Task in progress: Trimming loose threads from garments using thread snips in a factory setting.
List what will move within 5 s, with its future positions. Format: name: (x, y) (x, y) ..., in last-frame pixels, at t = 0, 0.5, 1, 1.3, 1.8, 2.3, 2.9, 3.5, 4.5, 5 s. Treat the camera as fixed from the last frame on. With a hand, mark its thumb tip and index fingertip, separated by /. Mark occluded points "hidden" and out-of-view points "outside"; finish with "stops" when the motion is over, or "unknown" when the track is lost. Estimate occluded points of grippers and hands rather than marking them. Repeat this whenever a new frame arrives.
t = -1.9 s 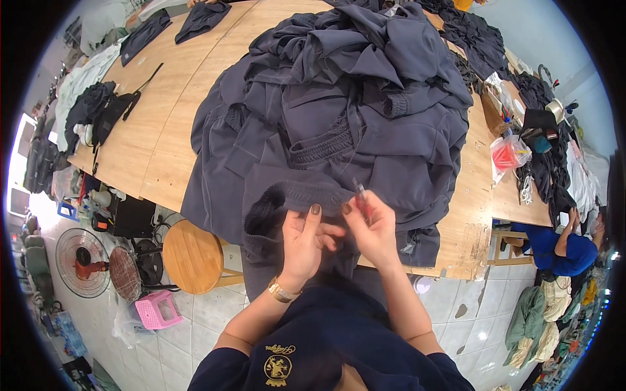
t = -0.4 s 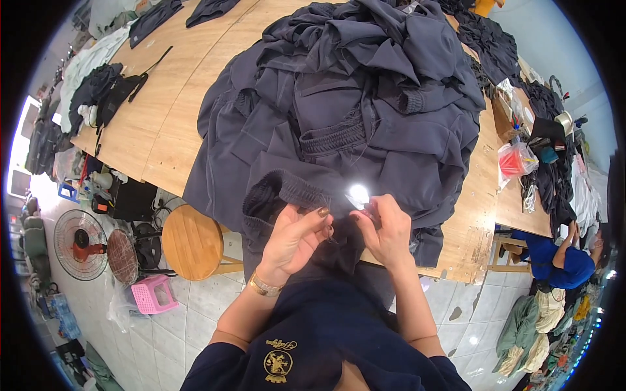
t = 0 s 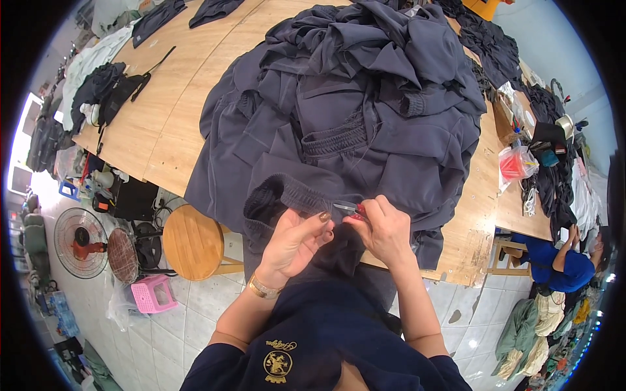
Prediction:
left hand: (321, 215)/(323, 208) (326, 221)/(328, 209) (331, 222)/(331, 208) stops
right hand: (344, 220)/(366, 213) (346, 218)/(366, 206) (350, 218)/(369, 207) (351, 217)/(371, 208) (355, 220)/(374, 211) (354, 222)/(372, 212) (353, 222)/(371, 214) (345, 228)/(367, 219) (345, 233)/(369, 226) (349, 230)/(372, 227)

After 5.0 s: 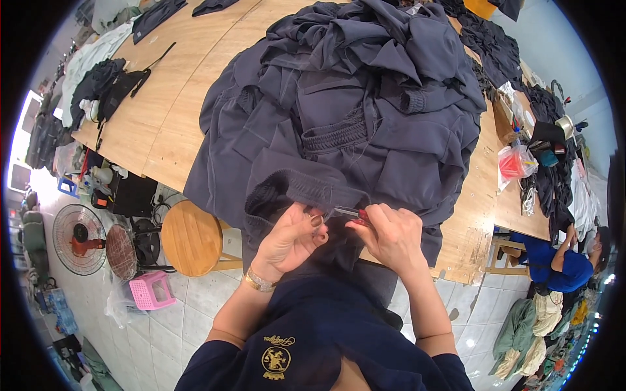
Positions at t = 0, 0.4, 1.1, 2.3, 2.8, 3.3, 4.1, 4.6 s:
red-handled thread snips: (358, 215) (374, 203) (342, 252) (366, 215) (357, 220) (363, 213) (392, 205) (391, 206)
left hand: (311, 220)/(317, 193) (313, 212)/(325, 191) (335, 217)/(334, 198) (333, 226)/(333, 200) (330, 228)/(330, 200) (334, 230)/(330, 198) (311, 200)/(326, 205) (314, 204)/(329, 206)
right hand: (348, 225)/(372, 222) (354, 216)/(368, 197) (342, 241)/(343, 232) (351, 226)/(371, 219) (347, 230)/(369, 223) (349, 222)/(371, 218) (367, 202)/(369, 197) (367, 203)/(366, 201)

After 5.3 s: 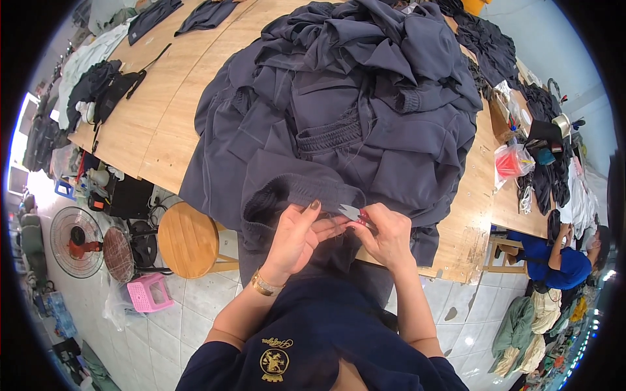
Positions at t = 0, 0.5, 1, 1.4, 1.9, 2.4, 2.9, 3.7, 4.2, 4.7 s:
red-handled thread snips: (360, 216) (355, 214) (367, 211) (369, 208) (349, 213) (358, 207) (362, 212) (363, 204) (340, 217) (341, 208)
left hand: (314, 203)/(329, 206) (318, 207)/(330, 204) (328, 217)/(328, 205) (329, 220)/(329, 207) (328, 218)/(325, 206) (326, 214)/(323, 199) (315, 206)/(312, 185) (321, 210)/(316, 194) (325, 218)/(315, 213) (327, 217)/(319, 212)
right hand: (351, 224)/(367, 218) (343, 225)/(362, 218) (339, 217)/(350, 207) (349, 208)/(351, 203) (346, 214)/(350, 201) (347, 210)/(351, 201) (353, 217)/(361, 214) (348, 210)/(355, 203) (335, 218)/(339, 205) (338, 216)/(341, 201)

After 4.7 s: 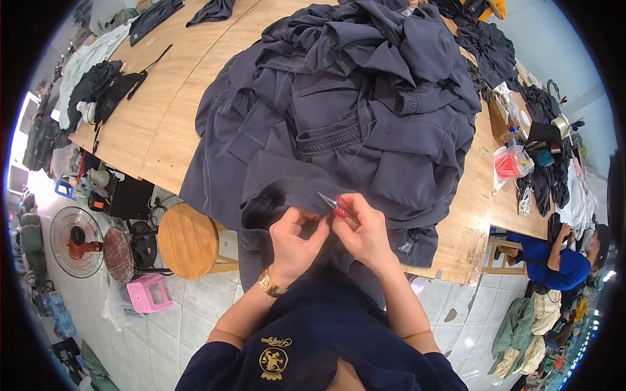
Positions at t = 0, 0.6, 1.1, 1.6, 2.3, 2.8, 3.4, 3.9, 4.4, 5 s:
red-handled thread snips: (339, 209) (335, 209) (355, 211) (347, 215) (350, 208) (355, 204) (359, 204) (351, 204) stops
left hand: (326, 218)/(318, 213) (326, 220)/(318, 212) (317, 210)/(311, 196) (318, 212)/(312, 198) (318, 212)/(313, 197) (319, 213)/(315, 196) (309, 201)/(309, 190) (313, 202)/(311, 192) unknown
right hand: (337, 217)/(340, 202) (335, 217)/(339, 201) (348, 217)/(357, 216) (335, 220)/(354, 219) (334, 216)/(340, 209) (341, 206)/(343, 202) (348, 209)/(360, 207) (337, 214)/(359, 209) stops

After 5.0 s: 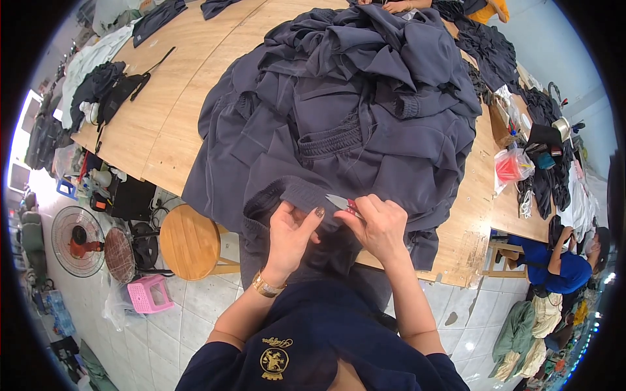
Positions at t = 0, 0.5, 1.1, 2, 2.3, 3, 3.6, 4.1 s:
red-handled thread snips: (350, 207) (353, 218) (356, 214) (363, 191) (366, 190) (353, 196) (345, 208) (349, 207)
left hand: (320, 210)/(315, 198) (312, 205)/(310, 194) (315, 206)/(312, 194) (311, 200)/(318, 203) (337, 222)/(309, 193) (327, 210)/(313, 196) stops
right hand: (338, 215)/(360, 213) (338, 228)/(362, 224) (338, 223)/(361, 220) (348, 196)/(345, 201) (351, 194)/(346, 198) (347, 202)/(352, 204) (336, 215)/(353, 218) (338, 214)/(356, 216)

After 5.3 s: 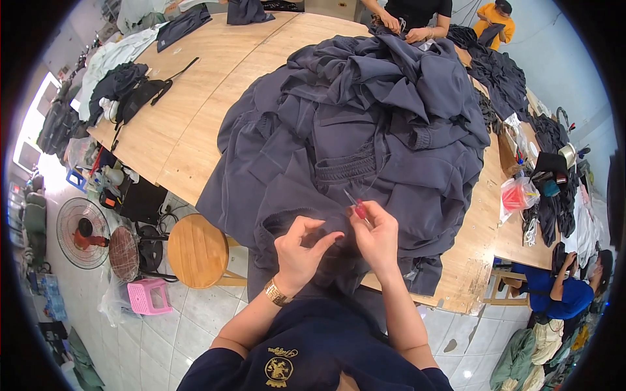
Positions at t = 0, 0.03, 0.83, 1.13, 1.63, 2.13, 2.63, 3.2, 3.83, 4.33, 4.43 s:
red-handled thread snips: (359, 209) (361, 208) (350, 228) (375, 217) (361, 212) (364, 212) (405, 210) (421, 211) (398, 219) (388, 220) (386, 220)
dark gray pants with elastic waistband: (308, 233) (308, 232) (307, 228) (306, 236) (303, 227) (304, 227) (322, 243) (325, 236) (324, 243) stops
left hand: (336, 234)/(319, 223) (335, 234)/(319, 223) (335, 229)/(322, 218) (346, 235)/(329, 216) (335, 234)/(338, 207) (331, 232)/(336, 214) (318, 240)/(317, 206) (287, 239)/(272, 220) (289, 232)/(278, 221) (294, 237)/(284, 224) (295, 239)/(285, 226)
right hand: (349, 211)/(354, 209) (350, 212)/(354, 210) (342, 234)/(361, 239) (362, 220)/(371, 228) (335, 228)/(360, 218) (342, 230)/(358, 212) (366, 240)/(391, 219) (382, 228)/(406, 216) (377, 234)/(388, 221) (373, 236)/(384, 224) (370, 238)/(381, 226)

